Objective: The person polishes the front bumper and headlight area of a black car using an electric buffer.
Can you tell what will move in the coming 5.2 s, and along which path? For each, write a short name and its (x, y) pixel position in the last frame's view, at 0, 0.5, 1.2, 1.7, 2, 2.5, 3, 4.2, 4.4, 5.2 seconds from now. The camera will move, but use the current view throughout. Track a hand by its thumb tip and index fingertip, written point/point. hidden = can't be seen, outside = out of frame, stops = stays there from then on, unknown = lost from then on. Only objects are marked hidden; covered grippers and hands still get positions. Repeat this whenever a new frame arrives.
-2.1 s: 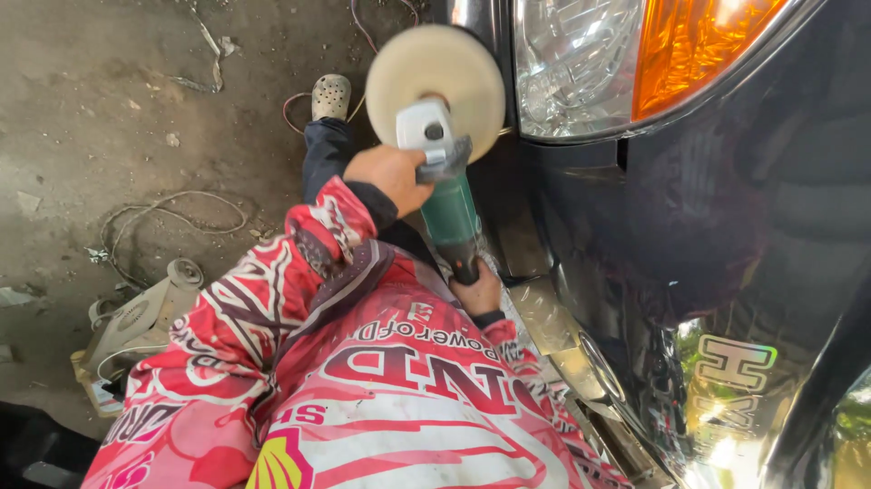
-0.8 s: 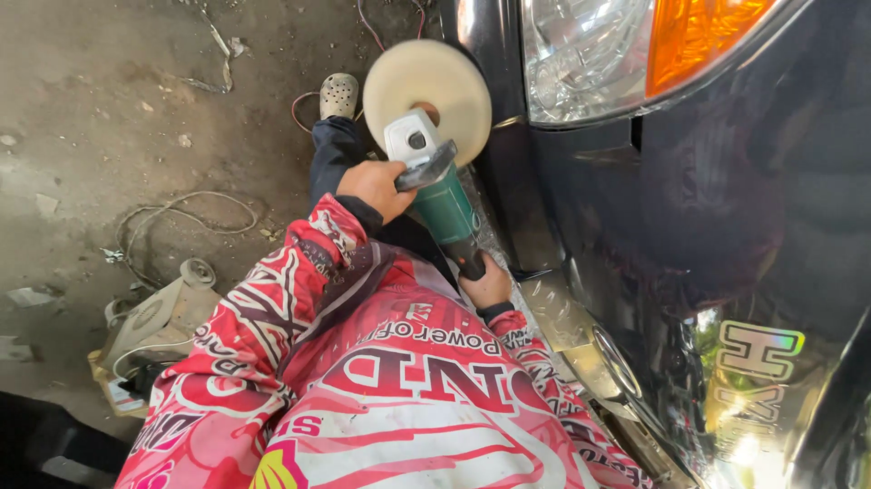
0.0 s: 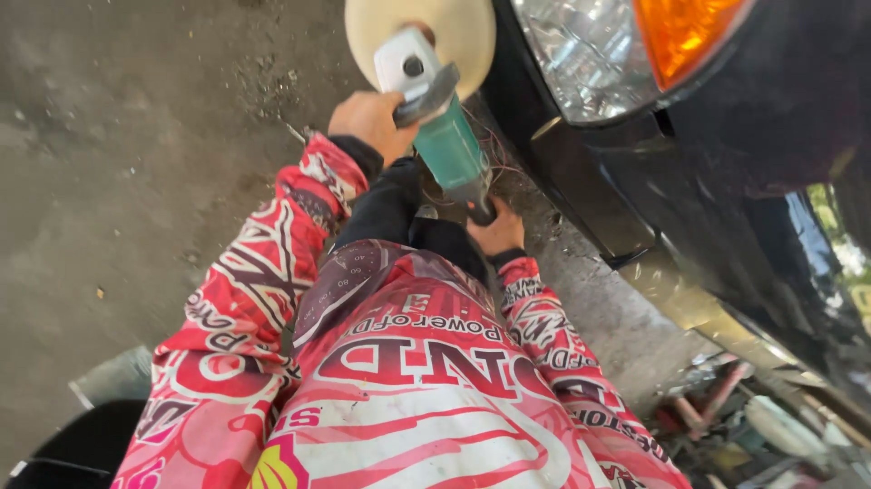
green electric buffer with cream pad: (427, 98) (479, 209) (401, 59) (439, 153) (438, 159) (389, 74) (451, 174) (472, 211) (479, 191) (522, 255)
left hand: (418, 123)/(403, 113) (482, 241)/(467, 230) (397, 91)/(374, 75) (433, 189)/(424, 166) (432, 203)/(425, 175) (373, 129)/(373, 99) (405, 208)/(424, 190) unknown
right hand: (469, 217)/(488, 191) (475, 304)/(493, 288) (399, 195)/(422, 183) (387, 230)/(410, 236) (382, 224)/(401, 234) (324, 147)/(347, 163) (359, 187)/(369, 204) (434, 194)/(441, 202) (417, 171)/(424, 175) (434, 214)/(442, 218)

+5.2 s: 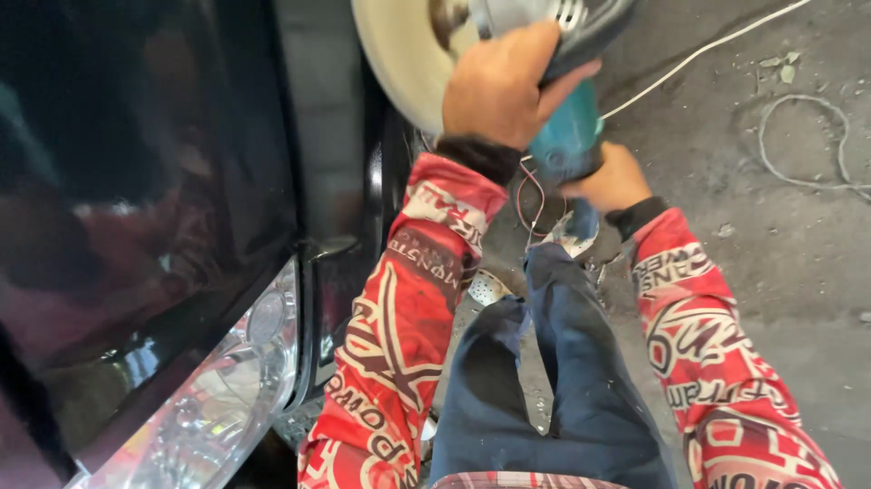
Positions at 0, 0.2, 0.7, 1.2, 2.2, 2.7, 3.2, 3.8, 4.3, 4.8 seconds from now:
green electric buffer with cream pad: (514, 34) (506, 66) (505, 61) (477, 211) (477, 217) (479, 249) (518, 126) outside (526, 80) (525, 110)
left hand: (592, 76)/(547, 57) (560, 146)/(520, 117) (536, 147)/(510, 123) (536, 299)/(530, 285) (567, 248)/(539, 234) (552, 318)/(525, 307) (617, 182)/(578, 176) outside (659, 84)/(612, 86) (625, 171)/(609, 139)
right hand: (561, 197)/(564, 170) (575, 195)/(590, 158) (601, 161)/(619, 125) (526, 258)/(523, 240) (484, 293)/(485, 270) (485, 297)/(488, 269) (533, 258)/(529, 236) (579, 152)/(576, 131) (580, 192)/(572, 172) (591, 187)/(585, 146)

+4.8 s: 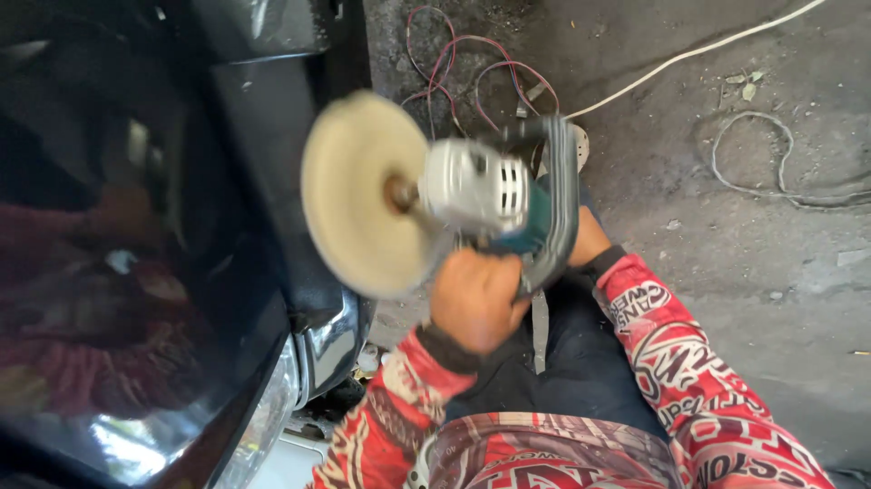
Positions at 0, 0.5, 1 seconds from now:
green electric buffer with cream pad: (465, 190) (456, 195) (442, 287)
left hand: (530, 294)/(516, 275) (483, 323)/(474, 308) (447, 408)/(444, 392)
right hand: (528, 238)/(526, 200) (557, 215)/(563, 198) (583, 282)/(590, 263)

